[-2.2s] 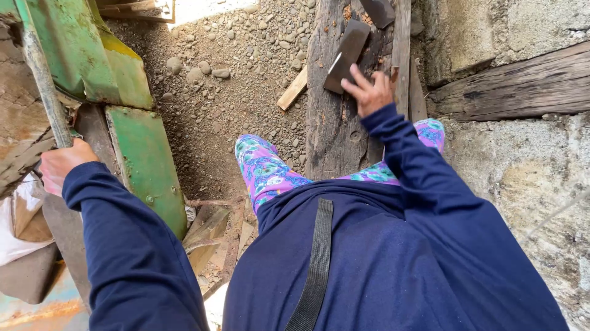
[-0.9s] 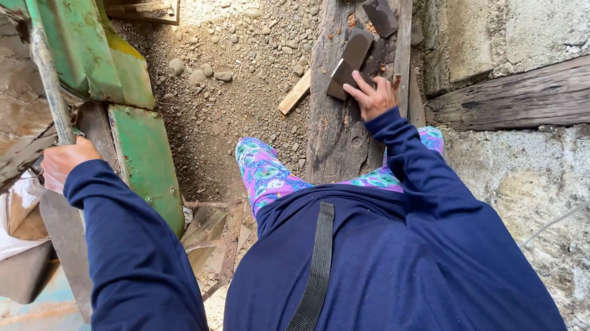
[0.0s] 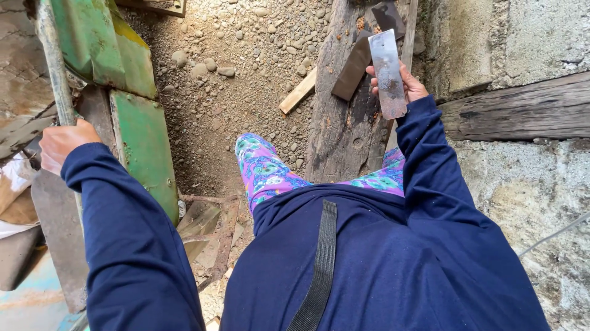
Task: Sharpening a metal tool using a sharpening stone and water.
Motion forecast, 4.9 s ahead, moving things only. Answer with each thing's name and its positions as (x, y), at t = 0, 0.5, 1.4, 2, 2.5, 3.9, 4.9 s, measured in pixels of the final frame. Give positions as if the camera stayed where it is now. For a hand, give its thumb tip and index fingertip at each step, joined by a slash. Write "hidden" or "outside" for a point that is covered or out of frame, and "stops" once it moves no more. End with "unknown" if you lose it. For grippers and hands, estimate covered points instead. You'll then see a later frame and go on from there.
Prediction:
flat rectangular metal blade: (388, 74) (379, 83) (363, 77) (367, 65) (358, 77) (371, 63) (361, 81)
right hand: (405, 63)/(383, 54) (395, 78)/(378, 60) (364, 94)/(355, 76) (373, 83)/(359, 71) (369, 87)/(354, 78) (376, 79)/(362, 68) (368, 92)/(354, 80)

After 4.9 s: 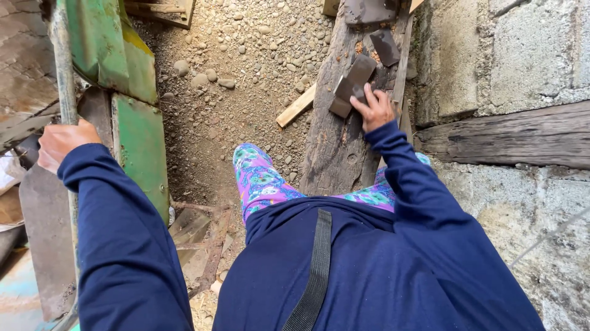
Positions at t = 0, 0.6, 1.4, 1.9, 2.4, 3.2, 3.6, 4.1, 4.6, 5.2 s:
flat rectangular metal blade: (360, 97) (367, 83) (367, 82) (368, 78) (363, 87) outside outside outside outside (380, 87)
right hand: (366, 108)/(353, 96) (372, 99)/(359, 86) (372, 102)/(358, 89) (371, 93)/(358, 80) (369, 102)/(356, 89) outside outside outside outside (376, 105)/(375, 87)

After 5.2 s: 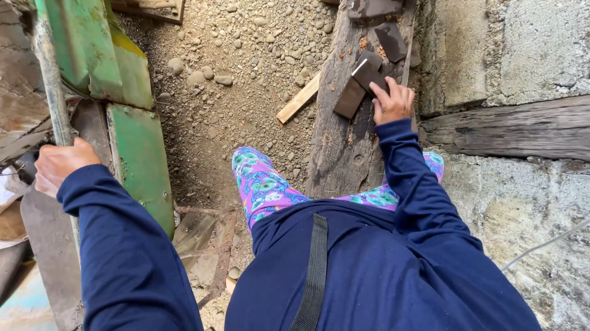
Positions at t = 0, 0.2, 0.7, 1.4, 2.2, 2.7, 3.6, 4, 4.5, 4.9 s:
flat rectangular metal blade: (377, 84) (368, 100) (376, 89) (367, 88) (367, 91) (365, 92) (397, 92) (392, 96) (360, 92) (378, 71)
right hand: (374, 102)/(372, 84) (371, 116)/(364, 101) (376, 106)/(369, 98) (373, 105)/(364, 93) (374, 103)/(363, 92) (366, 105)/(357, 95) (411, 84)/(395, 68) (405, 93)/(393, 74) (364, 107)/(354, 94) (382, 86)/(371, 75)

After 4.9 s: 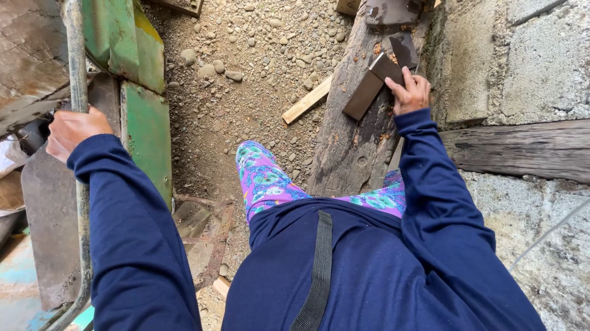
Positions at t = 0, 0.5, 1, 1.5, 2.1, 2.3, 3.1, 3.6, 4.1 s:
flat rectangular metal blade: (394, 75) (380, 92) (377, 101) (388, 86) (381, 93) (388, 85) (387, 81) (389, 82) (379, 91)
right hand: (396, 90)/(387, 79) (388, 105)/(375, 94) (383, 114)/(369, 102) (391, 104)/(376, 96) (387, 102)/(374, 92) (388, 98)/(376, 91) (389, 96)/(376, 86) (392, 96)/(380, 84) (381, 103)/(369, 92)

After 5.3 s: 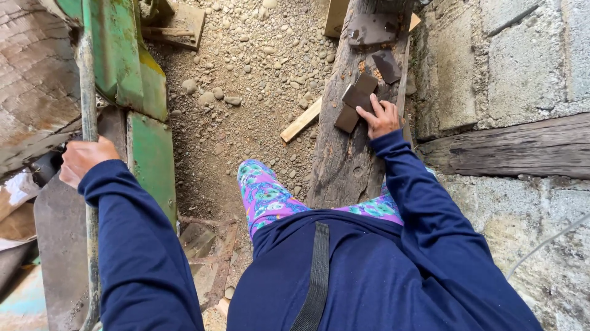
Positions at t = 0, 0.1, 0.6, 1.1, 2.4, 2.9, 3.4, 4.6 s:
flat rectangular metal blade: (369, 104) (370, 105) (375, 92) (378, 99) (401, 113) (423, 94) outside (378, 99)
left hand: (96, 140)/(87, 151) (98, 141)/(88, 153) (98, 140)/(89, 153) (97, 144)/(87, 155) (100, 145)/(91, 157) (99, 149)/(90, 159) (100, 153)/(95, 162) (99, 147)/(93, 158)
right hand: (371, 117)/(357, 106) (372, 120)/(359, 109) (378, 106)/(365, 96) (382, 112)/(370, 98) (417, 103)/(401, 93) (440, 88)/(425, 71) outside (377, 115)/(377, 99)

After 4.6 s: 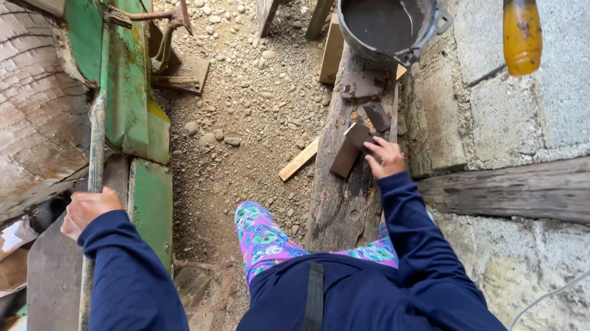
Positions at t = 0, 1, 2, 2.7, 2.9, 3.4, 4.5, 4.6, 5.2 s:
flat rectangular metal blade: (368, 143) (361, 166) (365, 164) (363, 165) (362, 165) (362, 164) (362, 169) (363, 169) (373, 140)
left hand: (100, 194)/(93, 204) (96, 194)/(91, 203) (100, 193)/(92, 207) (99, 189)/(87, 203) (97, 190)/(88, 201) (108, 184)/(93, 204) (73, 179)/(81, 206) stops
right hand: (368, 158)/(366, 143) (359, 177)/(358, 164) (370, 166)/(372, 157) (359, 183)/(366, 167) (357, 180)/(365, 165) (356, 176)/(362, 165) (361, 181)/(362, 167) (363, 183)/(361, 167) (379, 152)/(367, 141)

